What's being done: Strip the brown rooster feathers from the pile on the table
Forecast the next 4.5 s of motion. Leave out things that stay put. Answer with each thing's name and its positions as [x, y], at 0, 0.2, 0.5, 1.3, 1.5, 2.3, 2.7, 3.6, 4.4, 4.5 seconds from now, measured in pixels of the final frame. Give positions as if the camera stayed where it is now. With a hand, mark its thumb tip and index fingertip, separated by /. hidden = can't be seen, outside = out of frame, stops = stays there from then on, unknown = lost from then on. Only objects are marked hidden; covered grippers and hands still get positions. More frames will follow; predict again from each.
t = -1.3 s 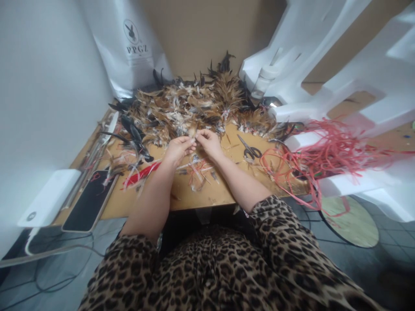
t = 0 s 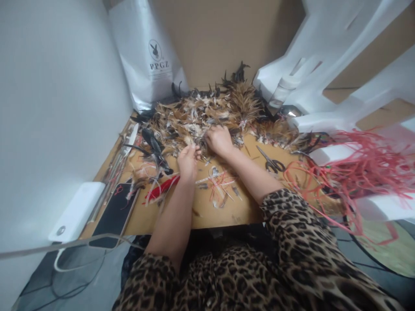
small bunch of brown feathers: [189, 143] [188, 142] [190, 142] [194, 143] [196, 141] [194, 140] [190, 139] [191, 139] [201, 141] [201, 141]
left hand: [196, 143]/[195, 146] [196, 144]/[196, 146] [197, 144]/[197, 147] [200, 145]/[200, 147] [203, 145]/[202, 147] [200, 144]/[199, 144] [195, 144]/[196, 143] [198, 145]/[197, 145] [206, 148]/[205, 149] [206, 149]/[205, 149]
right hand: [207, 137]/[207, 139] [216, 135]/[216, 137] [214, 138]/[216, 140] [216, 137]/[214, 139] [217, 136]/[215, 138] [208, 142]/[208, 143] [204, 150]/[204, 150] [206, 146]/[207, 148] [204, 144]/[206, 144] [204, 144]/[207, 144]

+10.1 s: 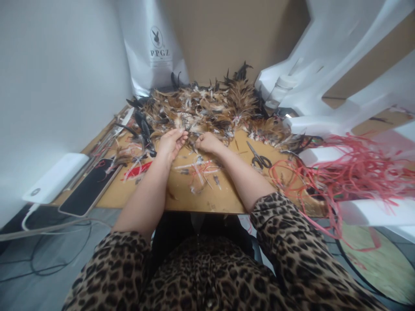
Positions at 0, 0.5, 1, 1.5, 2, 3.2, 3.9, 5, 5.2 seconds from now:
grey-brown feather: [196, 138] [194, 127] [192, 124] [193, 125] hidden hidden hidden hidden hidden
golden brown feather: hidden hidden hidden hidden hidden hidden [195, 130] [199, 121] [200, 122]
left hand: [184, 130]/[183, 130] [189, 134]/[191, 132] [189, 132]/[189, 132] [189, 133]/[189, 132] [193, 134]/[191, 136] [182, 127]/[180, 131] [183, 127]/[182, 128] [183, 130]/[184, 128] [187, 131]/[187, 131]
right hand: [193, 146]/[197, 148] [195, 125]/[199, 128] [194, 125]/[197, 132] [192, 127]/[197, 133] [190, 130]/[193, 135] [200, 135]/[198, 135] [197, 134]/[194, 135] [191, 127]/[197, 133] [194, 125]/[199, 131]

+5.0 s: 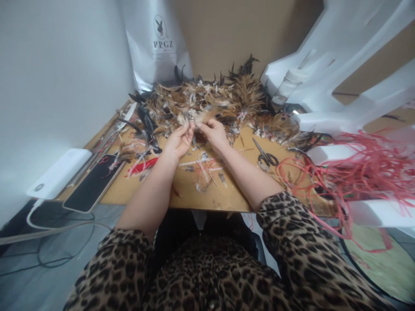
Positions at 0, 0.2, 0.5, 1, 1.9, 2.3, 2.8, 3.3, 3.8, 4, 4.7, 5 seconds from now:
small bunch of brown feathers: [183, 120] [185, 121] [191, 122] [195, 124] [181, 115] [190, 120] [191, 119] [194, 122] [193, 122] [196, 121] [187, 121] [177, 115]
grey-brown feather: hidden hidden hidden hidden [197, 137] [201, 121] [199, 118] hidden hidden hidden hidden hidden
left hand: [188, 125]/[189, 123] [191, 127]/[191, 126] [198, 129]/[196, 130] [200, 132]/[199, 134] [186, 122]/[186, 125] [194, 128]/[193, 128] [196, 129]/[195, 129] [197, 131]/[195, 132] [197, 131]/[195, 132] [199, 132]/[197, 133] [194, 128]/[192, 131] [185, 123]/[184, 124]
right hand: [197, 123]/[202, 128] [199, 120]/[205, 127] [198, 123]/[203, 128] [197, 125]/[201, 129] [198, 145]/[199, 145] [200, 125]/[202, 126] [197, 127]/[199, 128] [199, 125]/[201, 128] [197, 127]/[200, 130] [197, 126]/[201, 130] [213, 115]/[216, 119] [205, 125]/[205, 127]

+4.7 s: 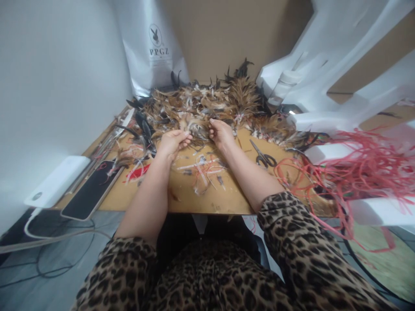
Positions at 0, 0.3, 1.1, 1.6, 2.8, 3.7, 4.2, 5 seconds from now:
small bunch of brown feathers: [184, 125] [174, 120] [178, 121] [182, 125] [190, 127] [181, 125] [188, 126] [191, 127]
brown feather: hidden hidden [196, 133] [204, 122] hidden hidden hidden hidden
left hand: [191, 132]/[189, 134] [182, 127]/[181, 128] [185, 130]/[185, 130] [189, 131]/[188, 132] [195, 135]/[195, 137] [187, 131]/[186, 133] [193, 134]/[192, 135] [197, 136]/[196, 138]
right hand: [209, 118]/[213, 123] [202, 128]/[202, 130] [198, 128]/[198, 132] [202, 125]/[204, 129] [194, 131]/[196, 134] [194, 132]/[197, 134] [193, 128]/[196, 130] [192, 131]/[196, 134]

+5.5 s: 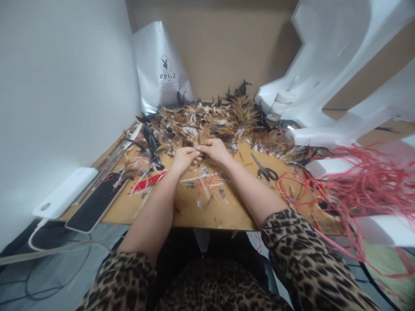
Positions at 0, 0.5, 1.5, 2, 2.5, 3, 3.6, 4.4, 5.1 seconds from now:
small bunch of brown feathers: [198, 141] [193, 142] [181, 139] [181, 139] [185, 136] [189, 140] [194, 142] [186, 140] [186, 141]
left hand: [201, 153]/[201, 155] [198, 149]/[197, 152] [187, 142]/[186, 144] [188, 144]/[188, 145] [192, 143]/[192, 144] [195, 146]/[195, 147] [198, 148]/[197, 151] [193, 146]/[192, 148] [193, 147]/[193, 148]
right hand: [196, 147]/[203, 152] [205, 136]/[209, 140] [214, 150]/[209, 149] [204, 147]/[205, 147] [202, 150]/[202, 151] [201, 148]/[202, 148] [201, 148]/[204, 149] [214, 135]/[214, 137] [217, 151]/[215, 151]

